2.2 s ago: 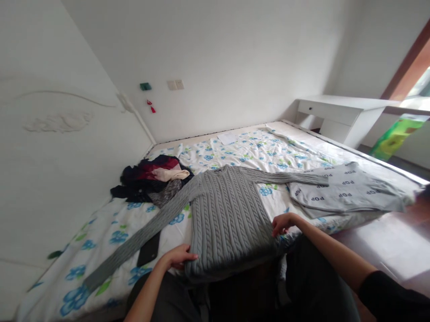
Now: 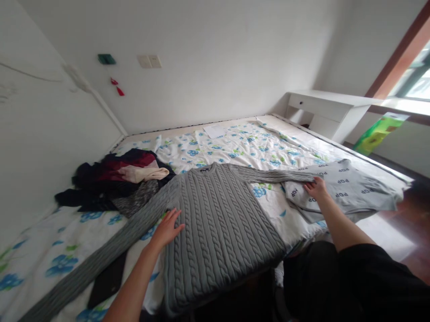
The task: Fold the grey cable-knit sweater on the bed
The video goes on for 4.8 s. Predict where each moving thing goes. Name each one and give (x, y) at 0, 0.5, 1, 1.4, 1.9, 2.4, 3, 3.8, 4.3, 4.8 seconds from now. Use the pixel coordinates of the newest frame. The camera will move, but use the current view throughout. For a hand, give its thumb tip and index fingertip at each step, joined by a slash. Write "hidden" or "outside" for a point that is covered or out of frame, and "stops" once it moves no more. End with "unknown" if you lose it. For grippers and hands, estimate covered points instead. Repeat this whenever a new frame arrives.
right hand: (313, 177)/(313, 177) (277, 141)/(278, 138) (227, 221)/(222, 218) (245, 194)/(242, 185) (252, 191)/(252, 189) (252, 190)/(249, 192) (249, 187)/(250, 189) (242, 174)/(243, 175) (243, 172)/(247, 167) (220, 199)/(219, 189)

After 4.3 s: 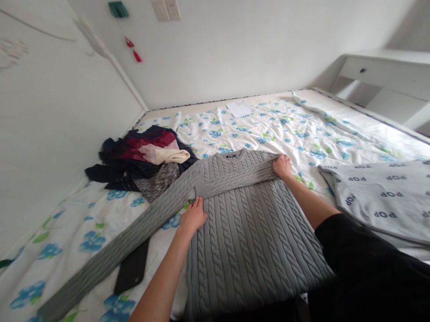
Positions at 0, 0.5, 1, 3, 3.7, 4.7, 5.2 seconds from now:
left hand: (201, 213)/(201, 198) (203, 212)/(200, 198) (203, 212)/(199, 197) (181, 241)/(180, 225) unknown
right hand: (275, 161)/(280, 155) (246, 191)/(244, 179) (279, 184)/(283, 174) (278, 220)/(275, 204) (276, 220)/(273, 204) (275, 217)/(272, 202) (276, 174)/(276, 169)

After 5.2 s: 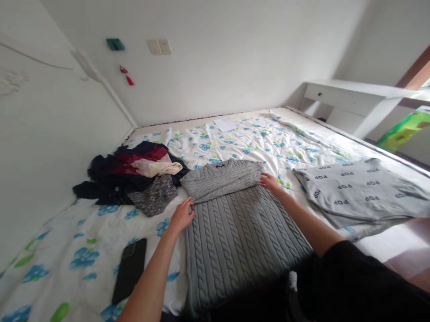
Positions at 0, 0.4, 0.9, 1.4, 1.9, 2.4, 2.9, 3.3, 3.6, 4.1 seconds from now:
left hand: (193, 213)/(195, 206) (195, 212)/(197, 203) (193, 208)/(191, 201) (188, 214)/(187, 209) (189, 214)/(194, 208) (189, 216)/(194, 211) (200, 206)/(202, 198) (190, 199)/(194, 197) (193, 205)/(195, 203) (203, 187)/(199, 181)

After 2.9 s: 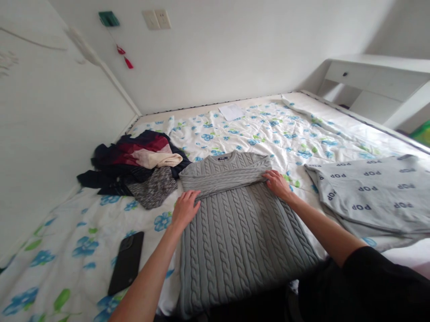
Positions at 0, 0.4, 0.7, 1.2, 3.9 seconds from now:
left hand: (198, 202)/(200, 193) (188, 194)/(193, 192) (191, 200)/(194, 198) (203, 181)/(200, 174) (178, 269)/(174, 270)
right hand: (269, 181)/(262, 176) (271, 178)/(265, 177) (272, 179)/(266, 178) (268, 175)/(268, 180) (300, 239)/(312, 242)

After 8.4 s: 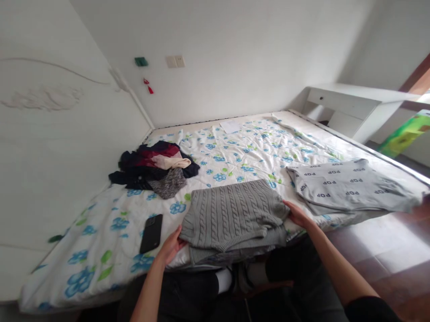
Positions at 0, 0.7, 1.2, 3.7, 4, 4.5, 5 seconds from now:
left hand: (187, 226)/(188, 227) (190, 228)/(183, 228) (186, 221)/(181, 220) (203, 239)/(198, 239) (198, 249)/(191, 249) (191, 223)/(187, 225) (197, 232)/(194, 225)
right hand: (282, 201)/(280, 201) (276, 206)/(281, 208) (282, 209)/(284, 206) (274, 219)/(278, 218) (285, 225)/(286, 221) (279, 201)/(281, 199) (278, 209)/(277, 202)

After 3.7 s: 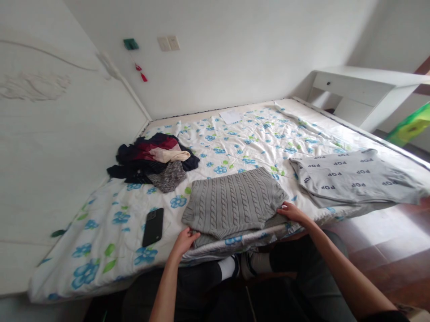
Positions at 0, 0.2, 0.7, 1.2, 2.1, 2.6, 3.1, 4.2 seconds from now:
left hand: (203, 233)/(199, 233) (199, 243)/(192, 242) (191, 217)/(187, 218) (198, 226)/(194, 219) (232, 239)/(229, 241) (220, 199)/(221, 193) (207, 193)/(198, 187) (206, 194)/(198, 187)
right hand: (276, 212)/(280, 211) (287, 218)/(287, 213) (281, 193)/(283, 192) (280, 202)/(279, 195) (272, 226)/(267, 227) (257, 210)/(253, 204) (249, 205)/(248, 198) (257, 176)/(257, 172)

